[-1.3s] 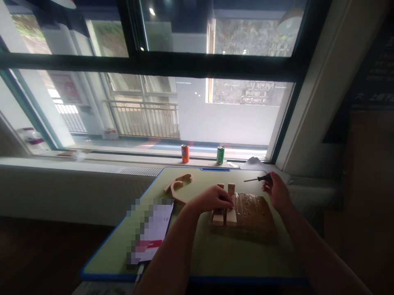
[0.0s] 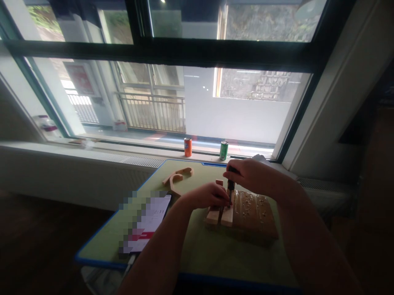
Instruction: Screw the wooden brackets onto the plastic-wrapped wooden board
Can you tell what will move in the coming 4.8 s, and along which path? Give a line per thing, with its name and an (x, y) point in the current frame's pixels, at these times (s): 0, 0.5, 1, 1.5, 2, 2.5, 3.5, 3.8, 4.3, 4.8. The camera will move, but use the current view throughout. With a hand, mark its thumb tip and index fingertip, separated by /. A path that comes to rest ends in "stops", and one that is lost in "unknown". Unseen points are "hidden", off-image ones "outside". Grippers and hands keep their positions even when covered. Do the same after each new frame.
black-handled screwdriver: (231, 184) (229, 183) (233, 184) (230, 184) (229, 185) (231, 183) (229, 183) (235, 183) (240, 184) (241, 186)
left hand: (229, 206)/(231, 206) (229, 205)/(231, 205) (230, 204)/(232, 203) (236, 200)/(235, 196) (235, 195)/(232, 191) (232, 189)/(234, 184) (224, 212)/(230, 202) stops
right hand: (226, 175)/(235, 178) (226, 174)/(235, 178) (225, 177)/(238, 178) (222, 169)/(237, 175) (221, 170)/(234, 176) (228, 174)/(232, 178) (227, 175)/(222, 168) (234, 178)/(228, 173) (238, 176)/(238, 174) (237, 178)/(244, 179)

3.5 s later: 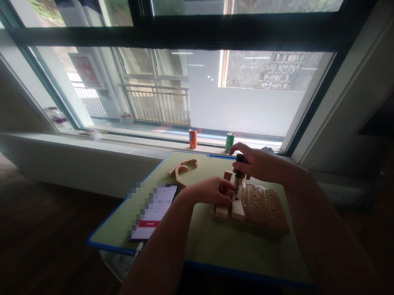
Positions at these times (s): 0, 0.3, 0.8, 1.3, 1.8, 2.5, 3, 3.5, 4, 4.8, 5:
black-handled screwdriver: (238, 175) (244, 175) (250, 176) (251, 179) (252, 181) (253, 174) (245, 173) (240, 174) (238, 171) (244, 170) (244, 171)
right hand: (236, 166)/(231, 159) (243, 170)/(237, 165) (248, 168)/(247, 166) (247, 170)/(254, 172) (248, 170)/(261, 174) (253, 164)/(259, 168) (243, 165)/(250, 167) (233, 165)/(239, 166) (235, 160)/(234, 160) (233, 159)/(247, 162) (239, 161)/(245, 163)

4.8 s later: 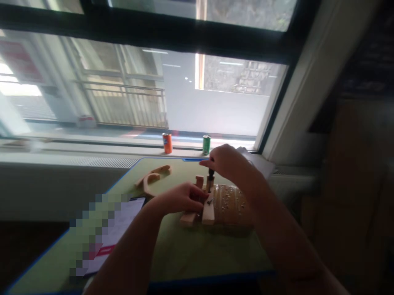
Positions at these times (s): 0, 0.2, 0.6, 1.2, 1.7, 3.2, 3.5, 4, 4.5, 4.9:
black-handled screwdriver: (211, 175) (211, 175) (211, 175) (213, 175) (221, 173) (217, 181) (224, 177) stops
left hand: (204, 210)/(211, 203) (206, 206)/(212, 198) (204, 207)/(212, 200) (203, 207)/(208, 201) (203, 208)/(209, 200) (209, 204)/(209, 202) stops
right hand: (198, 164)/(214, 166) (204, 165)/(212, 167) (200, 163)/(214, 163) (213, 165)/(212, 158) (218, 168)/(222, 160) (211, 181)/(219, 172) (218, 172)/(225, 167) stops

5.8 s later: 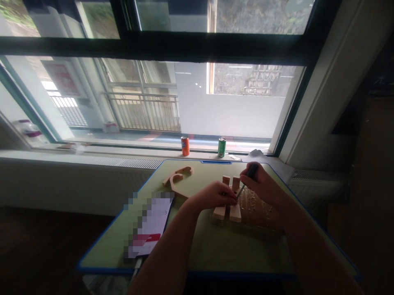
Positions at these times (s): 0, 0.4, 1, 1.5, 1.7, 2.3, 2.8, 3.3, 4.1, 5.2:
black-handled screwdriver: (247, 180) (239, 178) (243, 179) (241, 180) (241, 179) (238, 179) stops
left hand: (237, 205)/(237, 202) (238, 200)/(237, 200) (241, 194)/(242, 194) (239, 195)/(241, 195) (237, 200)/(239, 198) (240, 194)/(239, 193) (239, 193)/(239, 192) (239, 189)/(239, 187) stops
right hand: (243, 177)/(245, 171) (232, 178)/(237, 174) (236, 177)/(240, 173) (234, 178)/(238, 176) (237, 177)/(235, 167) (238, 174)/(234, 168) (239, 175)/(234, 169) (237, 176)/(236, 169) (238, 175)/(241, 167) (240, 174)/(237, 164)

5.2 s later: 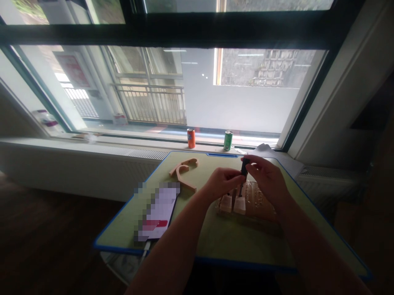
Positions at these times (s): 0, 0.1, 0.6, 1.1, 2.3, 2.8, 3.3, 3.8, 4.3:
black-handled screwdriver: (244, 172) (244, 173) (244, 173) (244, 175) (242, 174) (244, 174) (246, 177) (245, 175) (274, 170)
left hand: (245, 180)/(246, 178) (246, 182)/(244, 177) (245, 182)/(245, 178) (243, 187)/(241, 186) (246, 184)/(248, 184) (247, 185)/(247, 184) (247, 184)/(247, 183) (245, 182)/(247, 182) (238, 195)/(240, 192)
right hand: (249, 167)/(245, 157) (246, 169)/(245, 158) (246, 170)/(243, 157) (250, 167)/(244, 154) (250, 170)/(242, 155) (248, 170)/(246, 161) (248, 170)/(243, 160) (245, 172)/(241, 158) (273, 161)/(274, 161)

